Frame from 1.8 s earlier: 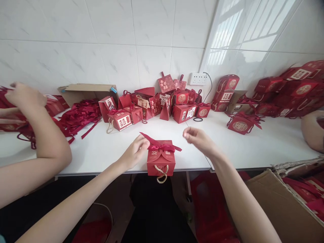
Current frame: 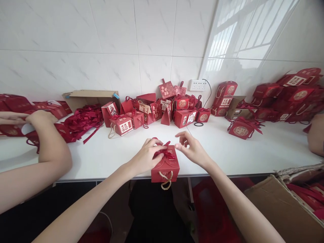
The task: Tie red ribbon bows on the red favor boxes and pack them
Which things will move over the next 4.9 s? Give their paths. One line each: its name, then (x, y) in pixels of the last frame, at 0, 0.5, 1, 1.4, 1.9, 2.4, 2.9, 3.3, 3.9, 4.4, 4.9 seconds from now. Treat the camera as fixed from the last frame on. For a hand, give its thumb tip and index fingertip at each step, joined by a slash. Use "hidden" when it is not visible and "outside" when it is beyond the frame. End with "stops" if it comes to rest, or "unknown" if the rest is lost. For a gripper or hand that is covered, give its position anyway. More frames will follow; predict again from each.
red favor box with gold rope handle and ribbon: (165, 165) (164, 164) (165, 164) (166, 164) (167, 163) (157, 155) (161, 155) stops
left hand: (162, 153)/(168, 149) (150, 146)/(145, 156) (156, 152)/(151, 159) (156, 152)/(149, 158) (160, 161)/(156, 151) (147, 147)/(148, 142) (152, 144)/(158, 141) (161, 145)/(161, 145) (160, 147)/(165, 146) (151, 143)/(147, 152) (148, 144)/(149, 152)
right hand: (171, 145)/(173, 139) (173, 153)/(169, 152) (172, 148)/(173, 148) (177, 150)/(180, 146) (184, 146)/(180, 144) (182, 159)/(181, 164) (159, 163)/(157, 177) (159, 176)/(160, 186) (174, 164)/(177, 173) (167, 140)/(175, 150) (175, 142)/(177, 151)

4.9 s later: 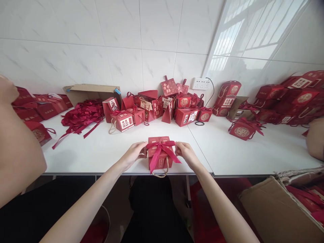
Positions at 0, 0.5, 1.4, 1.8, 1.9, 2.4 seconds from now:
red favor box with gold rope handle and ribbon: (160, 153) (163, 150) outside hidden hidden hidden
left hand: (149, 141)/(149, 149) (155, 143)/(151, 148) (242, 170)/(241, 169) outside outside outside
right hand: (175, 140)/(178, 149) (166, 164)/(175, 133) unknown

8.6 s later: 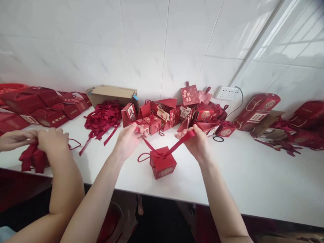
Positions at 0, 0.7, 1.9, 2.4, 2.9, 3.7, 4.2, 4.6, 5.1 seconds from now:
red favor box with red cord handle and ribbon: (163, 163) (162, 164) (161, 168) (162, 171) (169, 182) (174, 183) (173, 184) (176, 181) (176, 182)
left hand: (138, 123)/(139, 131) (142, 123)/(147, 120) (133, 115)/(130, 133) (156, 163)/(153, 163) (165, 177)/(156, 184) (165, 180)/(154, 185) (163, 179)/(154, 184) (168, 182)/(161, 189) (168, 174)/(168, 178)
right hand: (195, 124)/(187, 132) (172, 158)/(174, 162) (201, 124)/(200, 143) (169, 168)/(175, 170) (179, 176)/(186, 181) (187, 179)/(190, 191) (190, 181)/(192, 192) (179, 172)/(175, 175) (180, 174)/(176, 171)

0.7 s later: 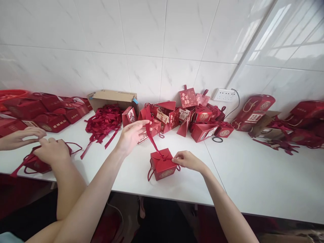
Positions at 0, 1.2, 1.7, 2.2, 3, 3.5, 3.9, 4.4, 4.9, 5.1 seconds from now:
red favor box with red cord handle and ribbon: (163, 165) (162, 168) (163, 172) (170, 182) (175, 183) (175, 184) (177, 180) stops
left hand: (143, 125)/(147, 122) (134, 117)/(132, 134) (157, 163)/(154, 164) (166, 177)/(158, 185) (166, 180)/(156, 185) (164, 179)/(156, 184) (169, 181)/(162, 189) (169, 174)/(169, 178) (178, 170)/(181, 175) (178, 168)/(177, 167)
right hand: (172, 159)/(175, 163) (198, 125)/(199, 142) (169, 168)/(176, 170) (180, 176)/(186, 180) (187, 178)/(190, 190) (190, 180)/(193, 191) (179, 172)/(175, 175) (180, 174)/(176, 171) (179, 177)/(175, 176) (178, 177)/(180, 175)

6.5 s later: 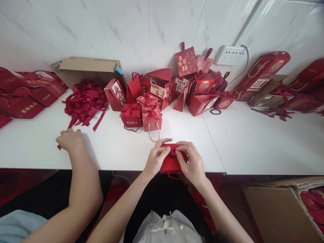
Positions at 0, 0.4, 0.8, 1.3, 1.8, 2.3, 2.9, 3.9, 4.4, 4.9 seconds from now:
left hand: (170, 146)/(172, 158) (169, 146)/(169, 159) (165, 144)/(166, 155) (165, 156)/(167, 160) (166, 155)/(167, 160) (165, 154)/(166, 158) (161, 151)/(159, 159) (159, 148)/(159, 155) (175, 148)/(174, 150) (175, 150)/(173, 152)
right hand: (180, 152)/(176, 151) (179, 154)/(174, 154) (187, 154)/(181, 155) (190, 155)/(182, 156) (185, 155)/(189, 165) (180, 151)/(186, 160) (186, 150)/(188, 159) (188, 150)/(187, 157) (187, 140)/(186, 141) (177, 138)/(178, 136)

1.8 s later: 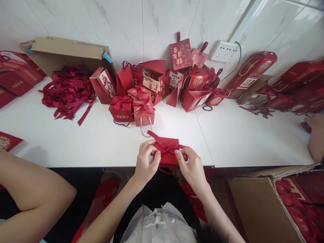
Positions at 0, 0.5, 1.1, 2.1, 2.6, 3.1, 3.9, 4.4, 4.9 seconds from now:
left hand: (158, 151)/(159, 156) (157, 149)/(157, 154) (153, 146)/(151, 155) (150, 144)/(150, 151) (167, 144)/(166, 146) (166, 146)/(164, 148) (157, 149)/(158, 146) (157, 150)/(168, 148) (158, 150)/(169, 145)
right hand: (176, 150)/(181, 160) (172, 146)/(177, 155) (177, 146)/(180, 154) (180, 145)/(178, 152) (179, 136)/(178, 137) (169, 134)/(170, 132) (150, 138)/(151, 142) (170, 129)/(171, 132) (170, 126)/(171, 132)

